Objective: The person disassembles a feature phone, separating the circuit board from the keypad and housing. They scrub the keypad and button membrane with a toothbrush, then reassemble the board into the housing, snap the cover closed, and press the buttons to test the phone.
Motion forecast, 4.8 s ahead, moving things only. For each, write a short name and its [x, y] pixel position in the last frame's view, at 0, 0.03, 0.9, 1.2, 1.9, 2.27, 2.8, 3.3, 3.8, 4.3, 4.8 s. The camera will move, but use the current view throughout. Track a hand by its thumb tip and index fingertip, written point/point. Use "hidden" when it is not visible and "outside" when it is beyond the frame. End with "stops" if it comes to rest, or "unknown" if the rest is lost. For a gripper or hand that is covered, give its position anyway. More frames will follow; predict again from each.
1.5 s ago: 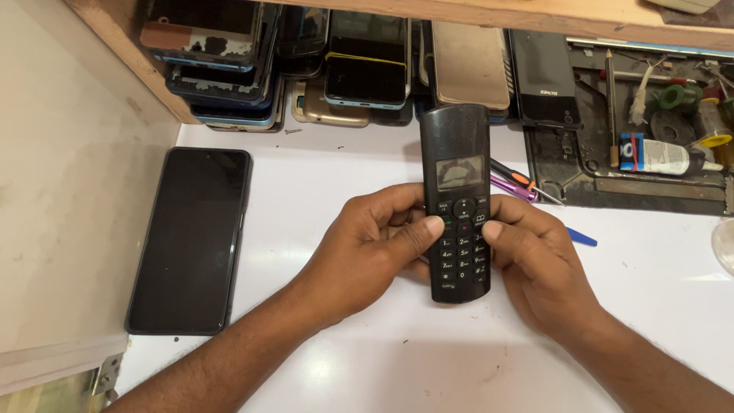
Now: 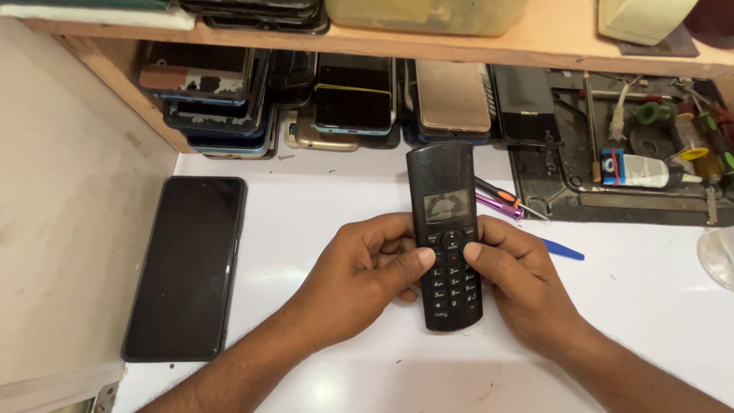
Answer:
black feature phone with keypad: [446, 236] [447, 236] [442, 240] [440, 245] [439, 254] [446, 240] [453, 223] [449, 234] stops
left hand: [429, 254]/[442, 233] [429, 254]/[442, 233] [428, 255]/[439, 238] [424, 250]/[434, 238] [409, 230]/[426, 256] [415, 208]/[427, 228] [427, 191]/[433, 211] [415, 177]/[418, 200] [411, 179]/[412, 202] [411, 182]/[408, 207] [421, 195]/[419, 200]
right hand: [472, 250]/[446, 244] [472, 250]/[446, 245] [467, 249]/[440, 252] [467, 252]/[441, 256] [474, 237]/[437, 256] [480, 222]/[449, 253] [484, 206]/[448, 237] [480, 215]/[447, 238] [473, 207]/[441, 227] [476, 206]/[446, 230] [478, 202]/[443, 228]

